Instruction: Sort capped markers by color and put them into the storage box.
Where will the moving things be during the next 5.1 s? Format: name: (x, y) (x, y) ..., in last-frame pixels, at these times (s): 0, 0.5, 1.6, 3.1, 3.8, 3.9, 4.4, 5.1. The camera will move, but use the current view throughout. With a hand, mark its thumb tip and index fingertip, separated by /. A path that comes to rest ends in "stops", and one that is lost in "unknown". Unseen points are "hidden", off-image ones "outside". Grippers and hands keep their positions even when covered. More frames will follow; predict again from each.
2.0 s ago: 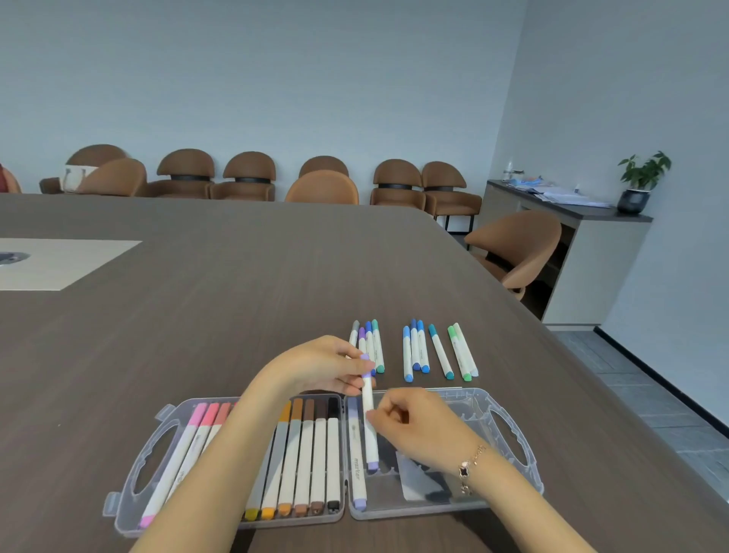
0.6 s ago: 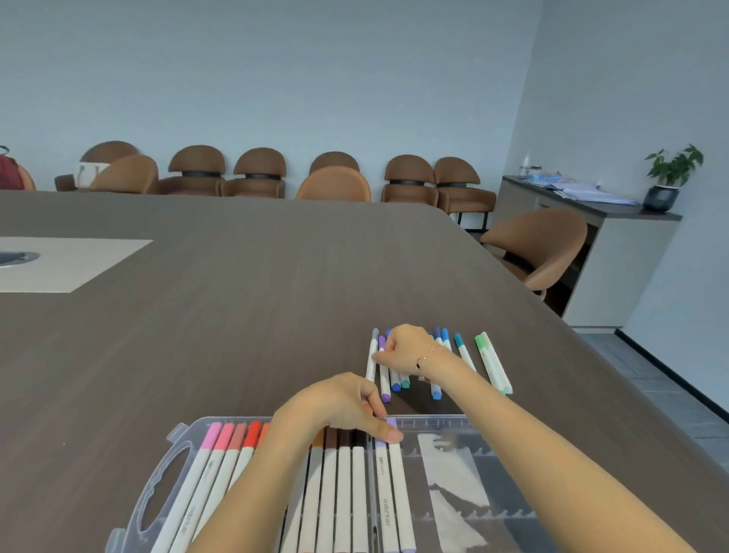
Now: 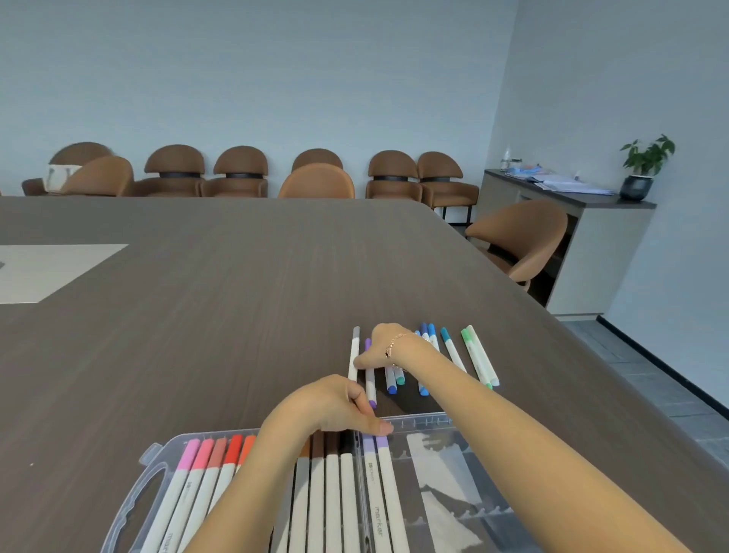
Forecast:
purple-capped marker: (370, 376) (415, 463) (406, 497) (404, 486) stops
gray-capped marker: (353, 355) (353, 355) (339, 359) (335, 374) (333, 380) (337, 381) (363, 382) (362, 381)
green-capped marker: (476, 358) (476, 358) (476, 358) (468, 358) (427, 481) (426, 479) (422, 494) (418, 480)
mint-capped marker: (399, 374) (399, 374) (399, 374) (399, 374) (399, 374) (399, 374) (399, 374) (397, 350)
left hand: (393, 428)/(374, 426) (323, 368)/(326, 373) (345, 371)/(342, 361) (336, 381)/(329, 390) (331, 387)/(325, 395) (336, 387)/(328, 394) (371, 383)/(353, 381) (345, 366)/(335, 387)
right hand: (359, 356)/(377, 358) (400, 425)/(424, 454) (409, 469)/(398, 457) (455, 351)/(466, 342) (405, 472)/(421, 480) (401, 463)/(424, 476) (398, 464)/(434, 489) (389, 333)/(399, 336)

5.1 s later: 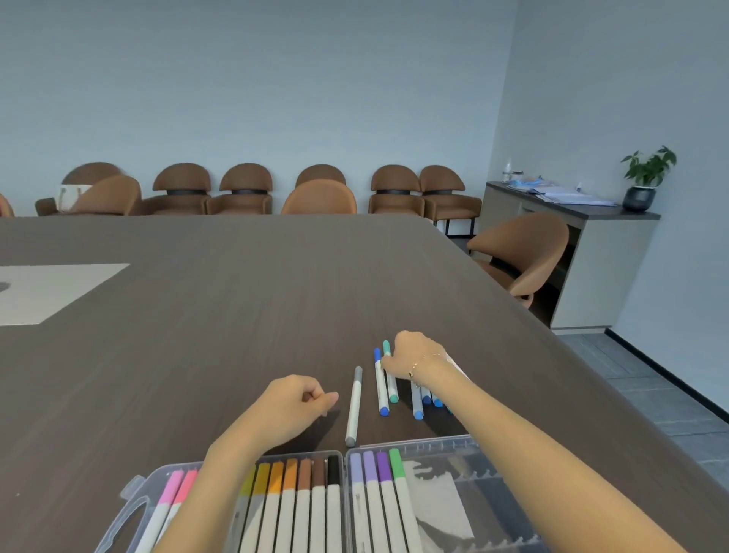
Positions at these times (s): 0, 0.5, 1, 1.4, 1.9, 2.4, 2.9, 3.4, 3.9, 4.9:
gray-capped marker: (354, 405) (354, 405) (354, 406) (355, 404) (349, 402) (349, 403) (348, 403) (349, 403) (341, 395) (348, 385)
mint-capped marker: (390, 372) (428, 483) (424, 516) (423, 516) (421, 510) stops
light-blue-capped marker: (416, 396) (416, 396) (416, 396) (416, 396) (408, 385) (410, 385) (448, 511) (438, 515) (432, 506) (432, 506)
azure-capped marker: (437, 400) (437, 400) (437, 400) (437, 400) (437, 400) (437, 400) (437, 400) (437, 400) (437, 374) (458, 510)
left hand: (337, 390)/(326, 412) (347, 398)/(338, 416) (358, 398)/(346, 416) (358, 402)/(339, 417) (356, 399)/(337, 424) (360, 402)/(340, 426) (358, 398)/(337, 426) (360, 397)/(339, 424) (348, 390)/(342, 395) (387, 376)/(372, 378)
right hand: (384, 353)/(394, 356) (410, 451)/(442, 481) (400, 474)/(433, 503) (398, 472)/(439, 504) (400, 369)/(420, 372) (399, 375)/(412, 386) (424, 491)/(457, 511) (415, 511)/(439, 533) (429, 350)/(437, 353) (429, 481)/(461, 497)

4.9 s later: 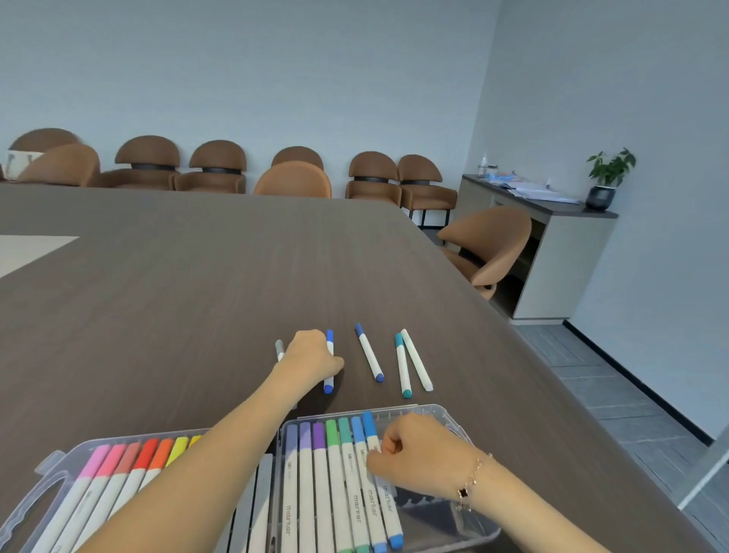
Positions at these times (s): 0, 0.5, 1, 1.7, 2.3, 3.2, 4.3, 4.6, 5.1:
royal-blue-capped marker: (329, 361) (338, 397) (413, 442) (399, 473) (398, 483) stops
navy-capped marker: (369, 352) (369, 352) (369, 352) (371, 355) (409, 404) (413, 475) (412, 476) (410, 469) (426, 478)
left hand: (337, 355)/(322, 358) (356, 393)/(346, 413) (381, 395)/(370, 412) (374, 338)/(365, 346) (402, 368)/(392, 389) (296, 364)/(296, 365) (357, 408)/(364, 414) stops
right hand: (363, 453)/(390, 468) (363, 455)/(380, 480) (393, 388)/(414, 418) (362, 432)/(384, 451) (402, 392)/(416, 425) (397, 462)/(433, 484) (388, 444)/(416, 467) (387, 446)/(413, 468) (395, 443)/(407, 460)

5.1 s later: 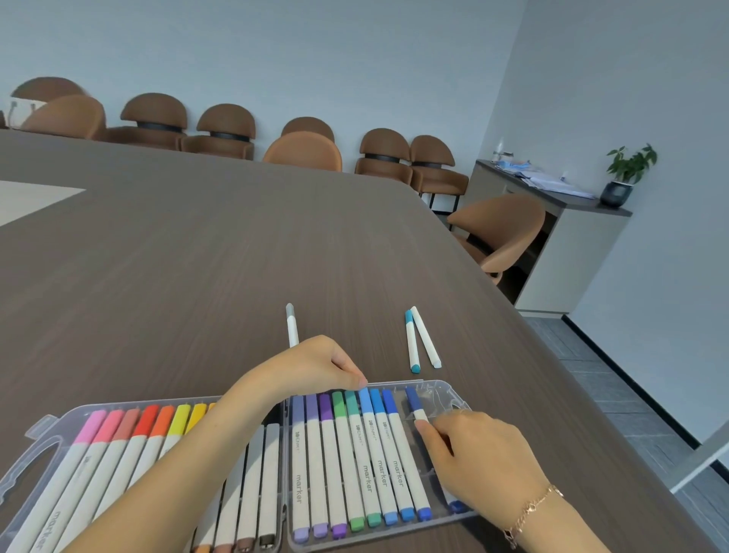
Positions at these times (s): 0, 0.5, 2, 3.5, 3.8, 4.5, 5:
azure-capped marker: (392, 454) (392, 454) (392, 454) (394, 463) (402, 434) stops
royal-blue-capped marker: (406, 454) (406, 454) (418, 452) (416, 434) stops
navy-capped marker: (434, 448) (433, 458) (429, 433) stops
left hand: (368, 378)/(373, 384) (370, 388)/(369, 388) (368, 388)/(365, 389) (367, 388)/(367, 390) (364, 380)/(363, 384) (309, 317)/(311, 323) (306, 327)/(313, 336)
right hand: (406, 413)/(414, 431) (431, 432)/(415, 426) (405, 420)/(428, 433) (388, 426)/(404, 451) (367, 425)/(387, 439) (371, 422)/(396, 440) (369, 418)/(383, 436)

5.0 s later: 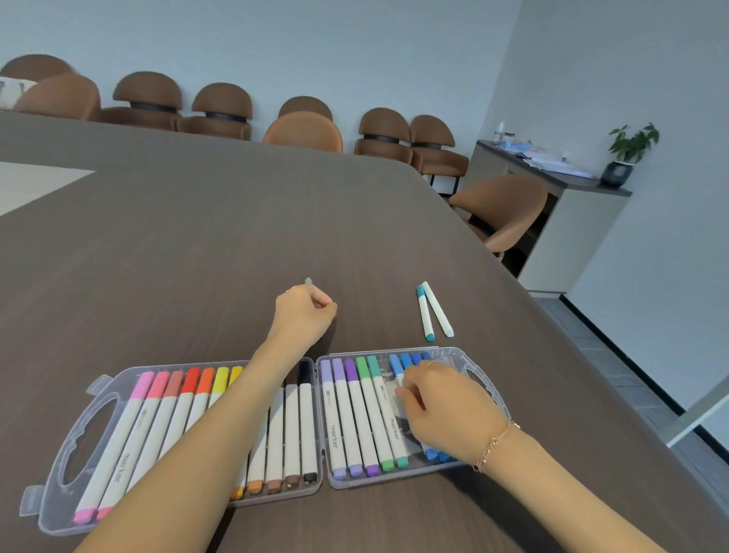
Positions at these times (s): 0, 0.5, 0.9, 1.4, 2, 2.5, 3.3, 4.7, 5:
gray-capped marker: (310, 285) (310, 285) (310, 285) (310, 285) (316, 304) (311, 302) (345, 296) (481, 386) (475, 396)
teal-capped marker: (425, 312) (425, 312) (407, 309) (402, 405) stops
white-capped marker: (439, 309) (439, 309) (439, 309) (439, 309) (439, 309) (450, 292) (462, 395) stops
left hand: (328, 300)/(335, 307) (335, 299)/(338, 305) (337, 302)/(339, 309) (327, 303)/(328, 311) (320, 300)/(309, 313) (314, 307)/(299, 317) (353, 289)/(345, 305) (226, 316)/(246, 326) (182, 301)/(203, 305)
right hand: (394, 378)/(406, 394) (428, 302)/(440, 307) (392, 297)/(405, 301) (385, 377)/(403, 404) (391, 386)/(424, 409) (450, 301)/(455, 301) (448, 374)/(457, 371) (469, 334)/(461, 321) (458, 369)/(452, 330)

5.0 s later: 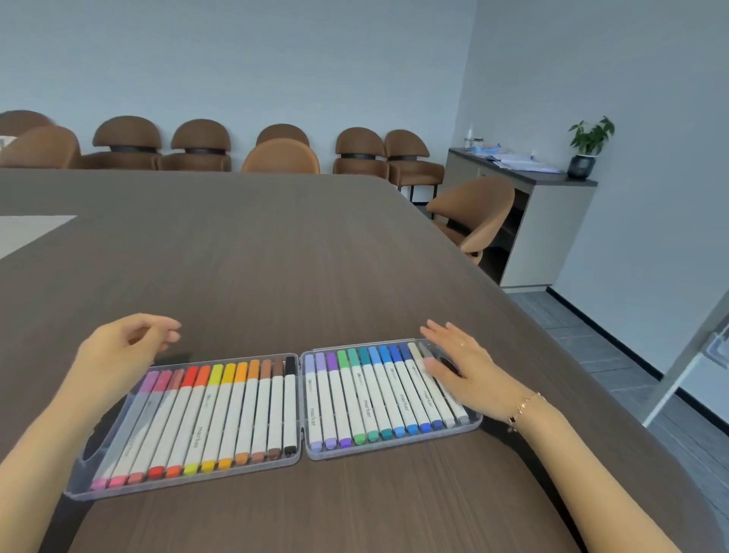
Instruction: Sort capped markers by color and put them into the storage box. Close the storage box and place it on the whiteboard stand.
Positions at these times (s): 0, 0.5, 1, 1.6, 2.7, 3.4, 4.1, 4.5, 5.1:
clear plastic marker case: (302, 406) (300, 403) (280, 390) (260, 321) (202, 309) (196, 305) (208, 307) (300, 314) outside
lavender-capped marker: (325, 400) (325, 400) (302, 384) hidden hidden hidden hidden hidden hidden
purple-capped marker: (338, 398) (338, 398) (314, 380) hidden hidden hidden hidden hidden hidden
gray-capped marker: (444, 383) (441, 379) (428, 336) hidden hidden hidden hidden hidden hidden
green-capped marker: (351, 396) (351, 396) (327, 375) hidden hidden hidden hidden hidden hidden
mint-capped marker: (362, 395) (362, 395) (339, 370) hidden hidden hidden hidden hidden hidden
light-blue-capped marker: (386, 391) (386, 391) (366, 359) hidden hidden hidden hidden hidden hidden
azure-capped marker: (398, 390) (398, 390) (381, 355) hidden hidden hidden hidden hidden hidden
royal-blue-capped marker: (409, 388) (409, 388) (389, 351) hidden hidden hidden hidden hidden hidden
navy-capped marker: (420, 385) (420, 385) (404, 345) hidden hidden hidden hidden hidden hidden
teal-capped marker: (375, 392) (375, 392) (355, 364) hidden hidden hidden hidden hidden hidden
white-capped marker: (432, 384) (432, 384) (418, 341) hidden hidden hidden hidden hidden hidden
left hand: (162, 324)/(182, 326) (160, 364)/(137, 348) (96, 322)/(139, 346) (249, 241)/(236, 213) (169, 220)/(199, 251) (162, 228)/(152, 266) (163, 217)/(197, 247) (263, 212)/(296, 226) outside
right hand: (425, 359)/(419, 325) (422, 367)/(417, 333) (461, 308)/(448, 302) (272, 264)/(270, 226) (274, 216)/(248, 233) (274, 234)/(277, 262) (257, 231)/(264, 266) (347, 321)/(355, 311) outside

